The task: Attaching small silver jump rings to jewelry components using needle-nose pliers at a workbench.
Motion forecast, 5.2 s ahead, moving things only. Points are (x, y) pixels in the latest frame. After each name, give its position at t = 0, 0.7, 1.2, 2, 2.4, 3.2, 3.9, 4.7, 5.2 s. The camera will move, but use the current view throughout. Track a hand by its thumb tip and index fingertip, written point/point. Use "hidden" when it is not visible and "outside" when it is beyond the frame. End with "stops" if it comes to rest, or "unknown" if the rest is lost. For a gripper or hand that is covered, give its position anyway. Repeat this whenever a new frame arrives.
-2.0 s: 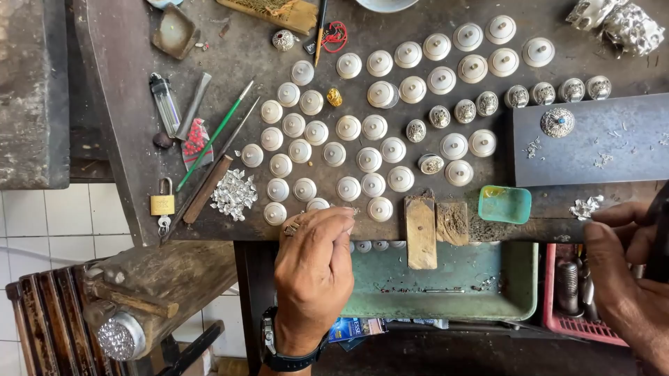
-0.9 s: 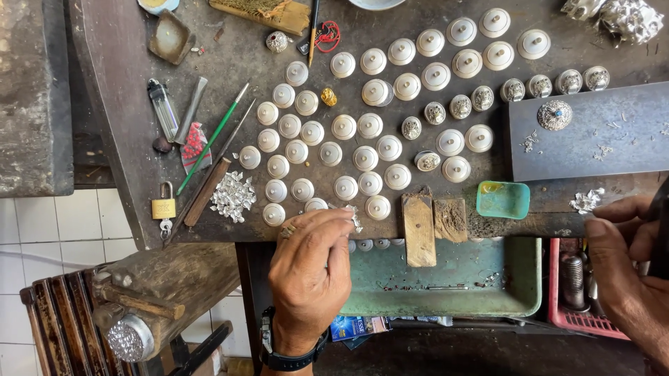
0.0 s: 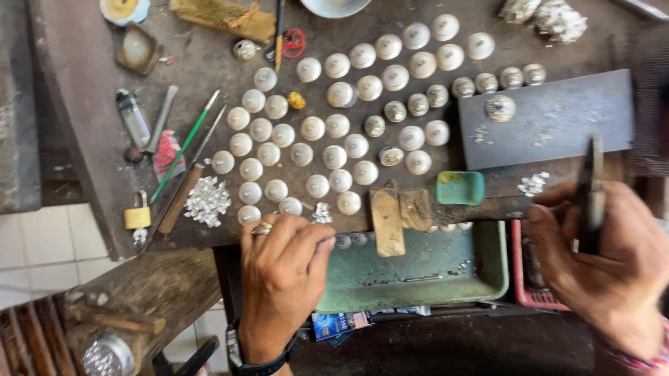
grey-handled needle-nose pliers: (592, 201) (491, 268) (501, 245) (510, 272) (425, 301) (408, 307) (410, 307) (448, 306) (478, 326)
tiny silver jewelry component: hidden hidden (466, 314) (444, 298) (375, 287) (362, 282) (364, 283) (388, 291) (423, 302)
left hand: (330, 237)/(329, 238) (470, 339)/(470, 339) (465, 312)/(452, 299) (442, 299)/(438, 298) (374, 286)/(373, 292) (359, 287)/(356, 291) (361, 286)/(358, 290) (385, 291)/(381, 296) (432, 303)/(427, 308)
right hand: (537, 202)/(566, 235) (471, 326)/(509, 329) (468, 301)/(521, 306) (450, 301)/(505, 321) (427, 327)/(424, 330) (408, 332)/(399, 325) (408, 329)/(406, 330) (430, 322)/(435, 316) (477, 327)/(476, 325)

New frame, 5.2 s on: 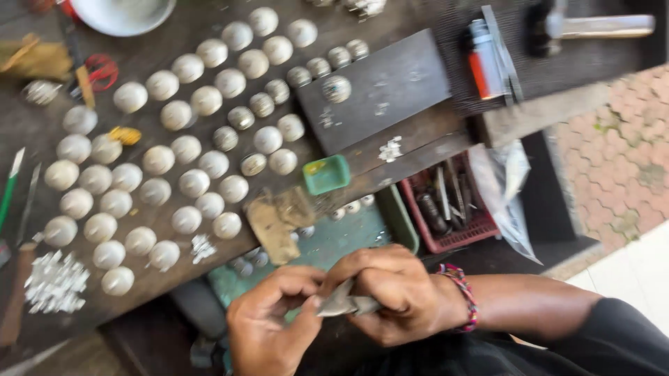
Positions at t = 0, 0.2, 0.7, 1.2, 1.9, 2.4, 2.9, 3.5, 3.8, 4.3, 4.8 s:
grey-handled needle-nose pliers: (350, 304) (357, 293) (317, 291) (301, 311) (305, 309) (333, 301) (370, 287) (359, 277) (320, 296) (300, 316) (300, 315)
tiny silver jewelry component: (309, 298) (325, 296) (253, 305) (232, 310) (235, 311) (256, 312) (328, 300) (321, 300) (264, 311) (235, 313) (234, 315)
left hand: (320, 295)/(320, 300) (323, 291)/(327, 296) (245, 305)/(250, 311) (227, 313)/(227, 318) (228, 315)/(229, 317) (251, 315)/(255, 319) (323, 305)/(325, 303) (315, 302)/(316, 306) (260, 315)/(261, 317) (231, 320)/(232, 324) (231, 320)/(231, 325)
right hand: (345, 307)/(353, 303) (347, 301)/(356, 292) (318, 318)/(330, 317) (298, 336)/(308, 340) (305, 334)/(318, 334) (316, 328)/(332, 316) (338, 297)/(364, 298) (327, 300)/(368, 302) (318, 328)/(324, 325) (301, 345)/(306, 342) (301, 345)/(307, 340)

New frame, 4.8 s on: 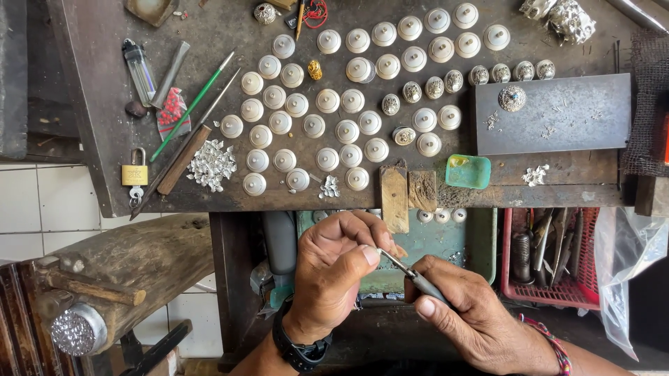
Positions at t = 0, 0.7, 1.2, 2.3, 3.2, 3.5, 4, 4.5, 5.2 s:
grey-handled needle-nose pliers: (419, 280) (418, 281) (504, 297) (443, 274) (420, 281) (420, 281) (494, 300) (503, 289) (592, 214)
tiny silver jewelry component: (378, 250) (381, 249) (439, 279) (408, 257) (381, 250) (381, 250) (417, 273) (444, 278) hidden
left hand: (374, 253)/(373, 256) (377, 252)/(373, 257) (434, 279)/(432, 282) (405, 258)/(402, 259) (378, 254)/(374, 253) (378, 254)/(374, 252) (416, 271)/(414, 279) (437, 275)/(439, 281) (468, 276)/(468, 266)
right hand: (423, 303)/(409, 305) (420, 302)/(435, 310) (456, 291)/(511, 307) (446, 296)/(434, 302) (423, 302)/(426, 307) (422, 301)/(431, 307) (447, 294)/(497, 311) (460, 285)/(506, 289) (551, 220)/(583, 247)

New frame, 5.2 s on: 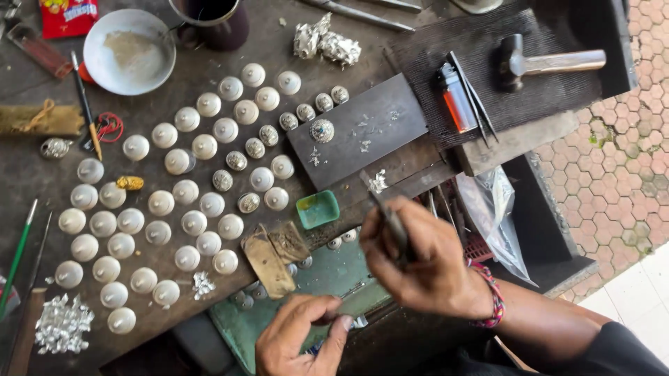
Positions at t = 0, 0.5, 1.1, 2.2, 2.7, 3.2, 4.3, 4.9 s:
grey-handled needle-nose pliers: (391, 221) (410, 155) (458, 131) hidden hidden hidden (351, 259) (348, 269)
left hand: (345, 311)/(339, 302) (339, 311)/(329, 298) (324, 330)/(323, 315) outside (30, 356)/(21, 337) (21, 368)/(19, 367) (296, 311)/(276, 315) (304, 302)/(295, 296)
right hand: (365, 241)/(396, 254) (398, 173)/(397, 177) (426, 157)/(446, 176) unknown

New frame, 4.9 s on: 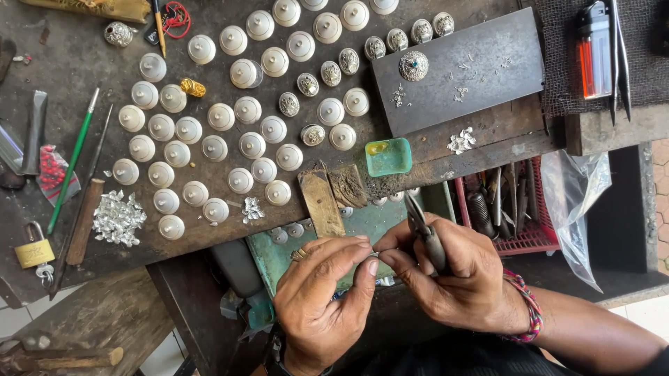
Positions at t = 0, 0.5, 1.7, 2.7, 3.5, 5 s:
grey-handled needle-nose pliers: (426, 233) (419, 249) (344, 286) (352, 283) (419, 287) (351, 288)
tiny silver jewelry component: (375, 255) (355, 270) (289, 269) (291, 271) (367, 280) (288, 278)
left hand: (374, 258)/(367, 250) (348, 268)/(351, 273) (283, 277)/(284, 279) (287, 277)/(285, 278) (361, 278)/(366, 280) (280, 280)/(283, 280)
right hand: (386, 254)/(425, 266) (379, 274)/(428, 283) (342, 313)/(338, 303) (350, 309)/(360, 303) (381, 281)/(428, 293) (349, 312)/(364, 313)

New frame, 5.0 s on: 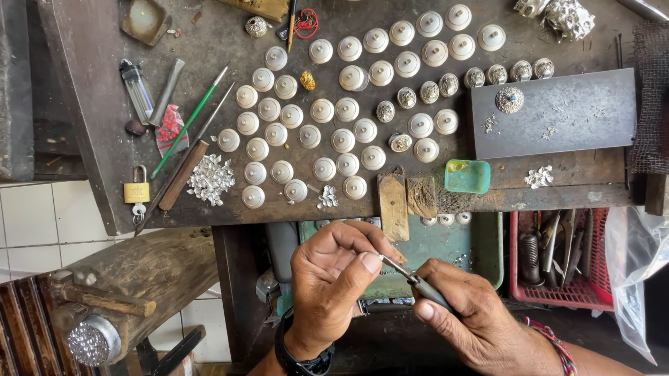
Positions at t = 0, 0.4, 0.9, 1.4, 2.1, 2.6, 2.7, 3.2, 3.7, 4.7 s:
grey-handled needle-nose pliers: (421, 285) (421, 285) (493, 305) (492, 286) (422, 286) (417, 286) (417, 286) (418, 286) (463, 297) (491, 288)
tiny silver jewelry component: (380, 257) (381, 256) (446, 286) (453, 282) (382, 259) (377, 257) (376, 257) (378, 257) (400, 272) (447, 280)
left hand: (375, 257)/(374, 258) (373, 256)/(373, 260) (439, 285)/(439, 285) (450, 280)/(447, 275) (375, 262)/(377, 264) (372, 264)/(371, 266) (372, 262)/(371, 265) (373, 261)/(370, 265) (396, 272)/(394, 279) (443, 277)/(443, 277)
right hand: (421, 305)/(426, 313) (422, 305)/(437, 311) (457, 292)/(506, 314) (462, 284)/(474, 287) (427, 311)/(413, 311) (420, 309)/(409, 310) (419, 309)/(411, 312) (421, 308)/(421, 310) (433, 305)/(456, 310) (459, 283)/(474, 281)

